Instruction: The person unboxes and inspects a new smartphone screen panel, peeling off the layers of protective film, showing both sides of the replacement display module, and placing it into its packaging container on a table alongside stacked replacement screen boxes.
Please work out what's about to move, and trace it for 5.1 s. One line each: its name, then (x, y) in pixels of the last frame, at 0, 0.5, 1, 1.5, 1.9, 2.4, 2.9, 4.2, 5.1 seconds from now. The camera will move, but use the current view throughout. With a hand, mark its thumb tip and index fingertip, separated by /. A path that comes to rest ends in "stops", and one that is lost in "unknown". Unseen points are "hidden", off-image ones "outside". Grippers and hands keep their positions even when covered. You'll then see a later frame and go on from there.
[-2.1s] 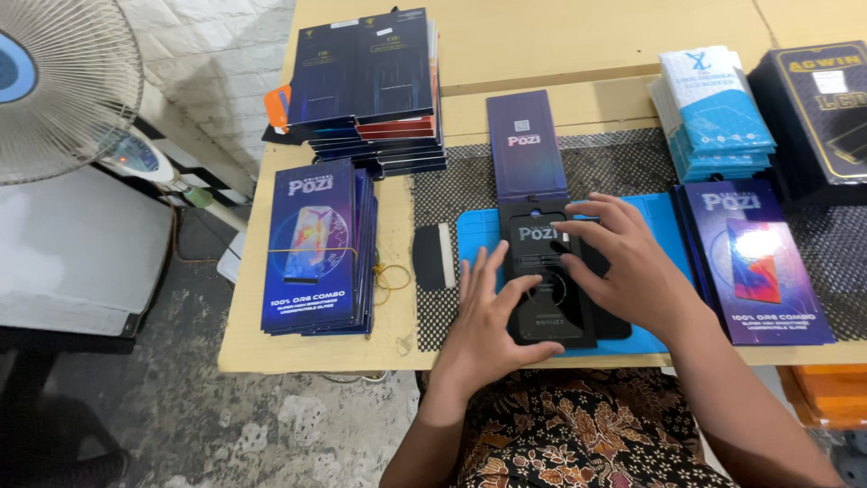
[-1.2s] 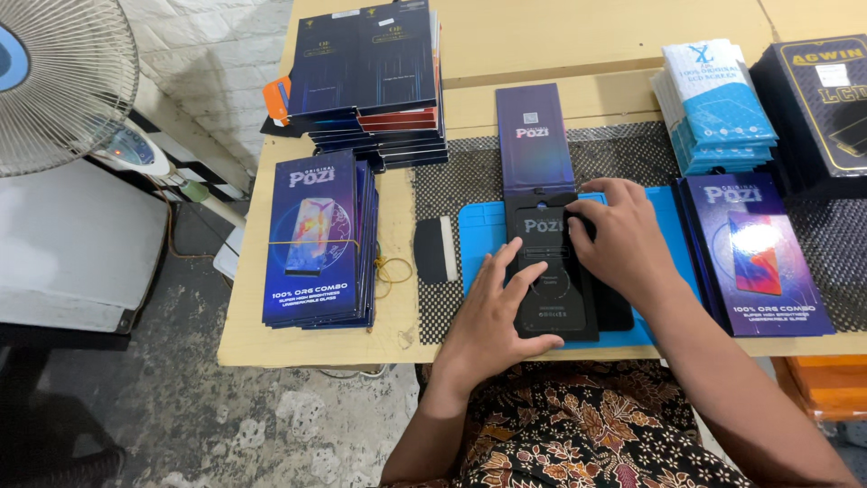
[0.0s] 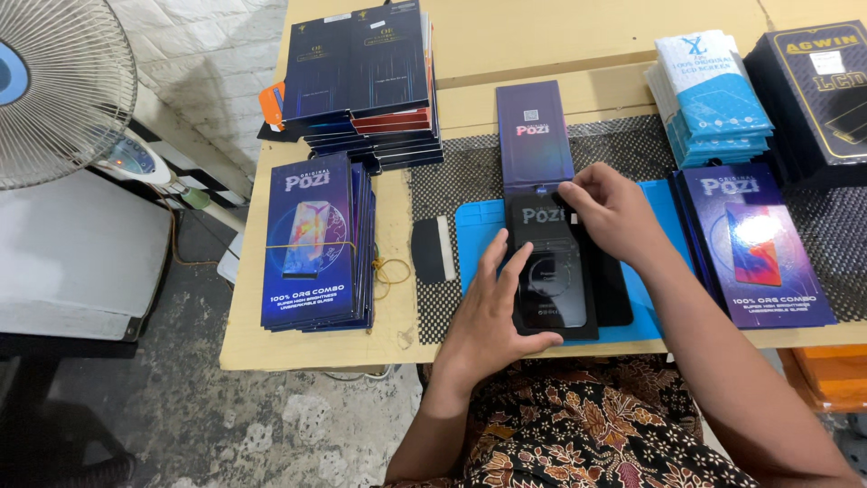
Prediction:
black smartphone screen panel: (549, 263) (556, 257) (596, 236) (586, 244) (591, 250) (581, 249) (561, 241) (548, 232) (578, 263)
clear Pozi-printed protective film: (549, 263) (556, 257) (596, 236) (586, 244) (591, 250) (585, 252) (560, 260) (569, 344) (605, 301)
left hand: (566, 340)/(532, 245) (571, 347)/(511, 233) (563, 323)/(528, 245) (571, 326)/(580, 313) (567, 320)/(581, 312) (563, 323)/(575, 309) (556, 318)/(562, 295) (551, 317)/(556, 304) (534, 324)/(544, 309)
right hand: (564, 186)/(571, 193) (583, 189)/(571, 168) (647, 173)/(632, 155) (625, 182)/(608, 170) (615, 182)/(622, 183) (596, 212)/(596, 214) (562, 259)/(562, 257) (604, 409)/(596, 404) (694, 309)/(691, 308)

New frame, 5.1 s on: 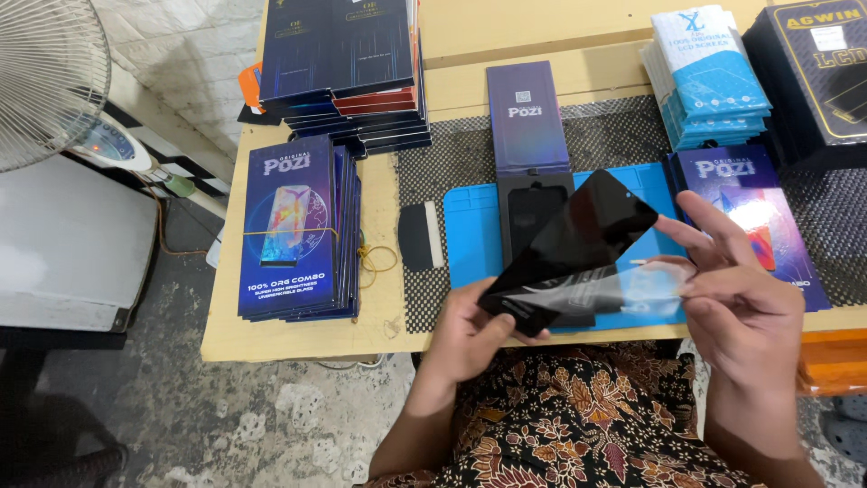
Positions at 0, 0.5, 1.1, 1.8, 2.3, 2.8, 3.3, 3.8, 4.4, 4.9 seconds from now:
black smartphone screen panel: (569, 251) (546, 237) (546, 233) (545, 233) (559, 240) (562, 241) (560, 241) stops
clear Pozi-printed protective film: (596, 290) (563, 265) (556, 263) (563, 275) (565, 297) (567, 299) (567, 300) (565, 297) (561, 293) (558, 295)
left hand: (524, 314)/(535, 298) (504, 296)/(497, 258) (495, 285)/(472, 246) (493, 285)/(465, 242) (489, 282)/(466, 243) (491, 284)/(467, 245) (489, 284)/(467, 246) (489, 281)/(462, 240) (485, 276)/(459, 235) (488, 281)/(465, 231)
right hand: (689, 298)/(685, 296) (646, 271)/(644, 268) (648, 275)/(644, 277) (655, 270)/(650, 271) (663, 286)/(658, 286) (665, 289)/(657, 288) (665, 288)/(659, 286) (663, 290)/(655, 289) (663, 296)/(655, 295) (656, 290)/(651, 289)

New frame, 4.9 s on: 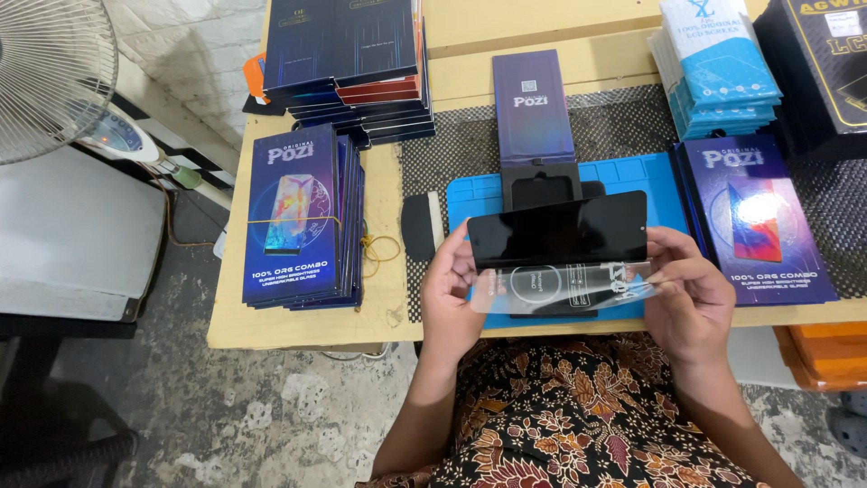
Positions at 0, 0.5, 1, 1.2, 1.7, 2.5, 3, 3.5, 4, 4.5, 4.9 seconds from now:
black smartphone screen panel: (558, 232) (560, 242) (563, 251) (564, 256) (558, 268) (552, 276) stops
left hand: (491, 271)/(468, 221) (495, 278)/(481, 238) (495, 280)/(482, 249) (495, 280)/(481, 252) (488, 276)/(479, 272) (477, 265)/(477, 263) (476, 265)/(476, 259) stops
right hand: (661, 282)/(656, 281) (669, 275)/(663, 272) (671, 272)/(666, 269) (668, 270)/(663, 267) (664, 268)/(661, 268) (644, 282)/(647, 267) (645, 281)/(640, 272) (642, 279)/(641, 276) (647, 276)/(645, 282) (648, 277)/(645, 286) (643, 277)/(639, 289)

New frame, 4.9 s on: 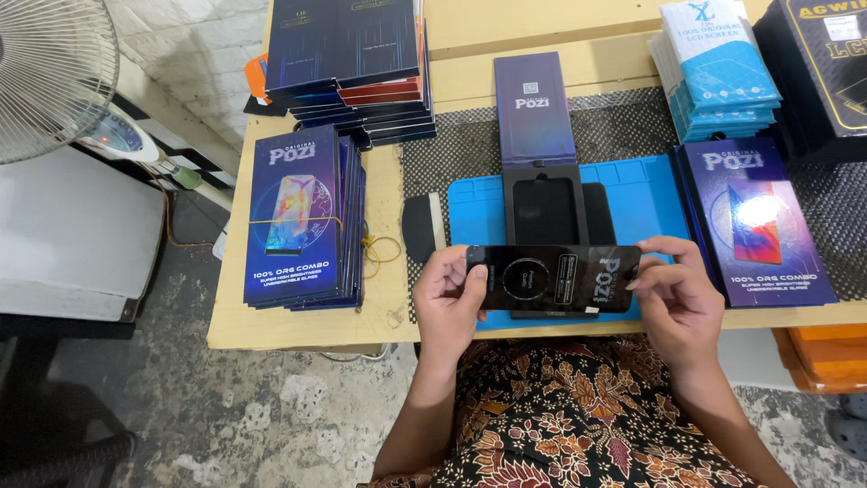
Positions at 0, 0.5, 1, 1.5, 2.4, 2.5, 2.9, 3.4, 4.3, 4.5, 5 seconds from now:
black smartphone screen panel: (553, 279) (545, 285) (533, 300) (529, 302) (548, 289) (555, 287) (571, 280) (584, 287) (597, 294) (590, 296) (575, 300)
clear Pozi-printed protective film: (553, 279) (545, 287) (533, 300) (529, 302) (548, 290) (555, 288) (571, 279) (584, 281) (594, 278) (588, 275) (575, 274)
left hand: (480, 267)/(479, 256) (479, 268)/(474, 257) (461, 266)/(466, 259) (453, 268)/(459, 258) (478, 270)/(476, 260) (482, 270)/(480, 259) (497, 275)/(494, 271) (514, 288)/(507, 285) (524, 290)/(517, 298) (517, 284)/(514, 291) (499, 272)/(497, 286)
right hand: (644, 280)/(640, 292) (630, 289)/(621, 288) (627, 319)/(604, 324) (606, 330)/(601, 335) (630, 295)/(627, 300) (640, 288)/(639, 294) (664, 271)/(665, 273) (672, 262)/(676, 260) (684, 255)/(683, 254) (676, 257)/(677, 255) (660, 264)/(662, 261)

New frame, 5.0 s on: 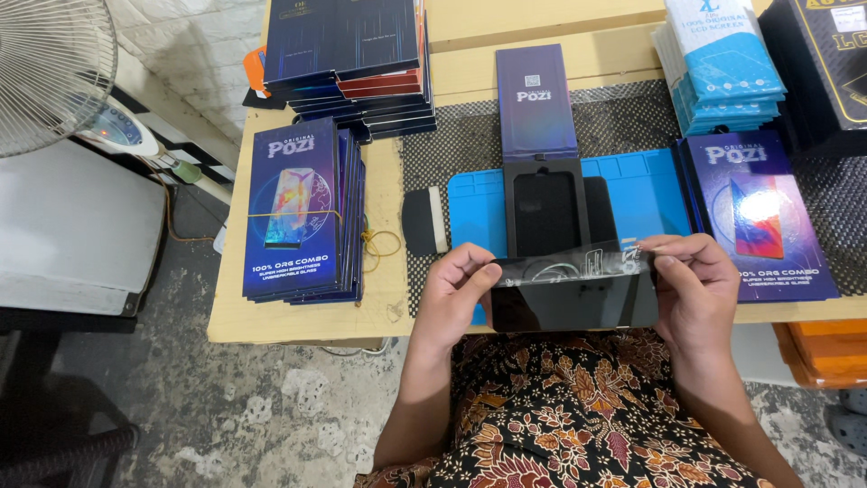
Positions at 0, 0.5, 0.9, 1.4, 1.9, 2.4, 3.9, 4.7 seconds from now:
black smartphone screen panel: (574, 293) (577, 292) (575, 290) (583, 298) (585, 301) (579, 297) (580, 289) (592, 291)
clear Pozi-printed protective film: (574, 267) (577, 266) (575, 264) (583, 273) (585, 279) (577, 274) (580, 273) (594, 279)
left hand: (498, 265)/(496, 279) (498, 267)/(497, 278) (498, 266)/(498, 276) (500, 262)/(505, 271) (503, 264)/(505, 274) (503, 277)/(499, 287) (493, 261)/(490, 267) (510, 281)/(506, 287)
right hand: (660, 257)/(662, 254) (662, 257)/(663, 254) (660, 254)/(661, 251) (675, 272)/(680, 269) (685, 276)/(685, 275) (664, 256)/(667, 252) (686, 260)/(691, 259) (703, 250)/(703, 249)

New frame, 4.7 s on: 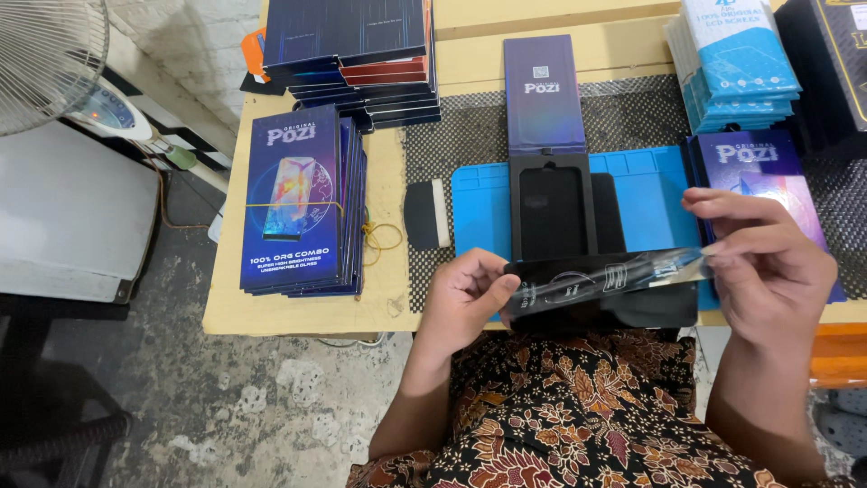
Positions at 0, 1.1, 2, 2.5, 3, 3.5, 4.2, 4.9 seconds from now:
black smartphone screen panel: (600, 291) (586, 285) (568, 242) (557, 234) (554, 227) (607, 216) (586, 209) (584, 210)
clear Pozi-printed protective film: (603, 279) (586, 285) (568, 242) (557, 234) (554, 227) (607, 216) (586, 209) (584, 210)
left hand: (516, 279)/(512, 285) (504, 278)/(499, 280) (487, 262)/(487, 264) (475, 260)/(474, 255) (470, 255)/(470, 253) (539, 281)/(526, 268) (546, 283)/(522, 274) (548, 284)/(522, 281)
right hand: (716, 252)/(716, 251) (777, 283)/(776, 291) (580, 350)/(563, 253) (660, 303)/(664, 219) (635, 302)/(615, 251) (600, 251)/(594, 229) (599, 242)/(585, 211) (625, 206)/(580, 205)

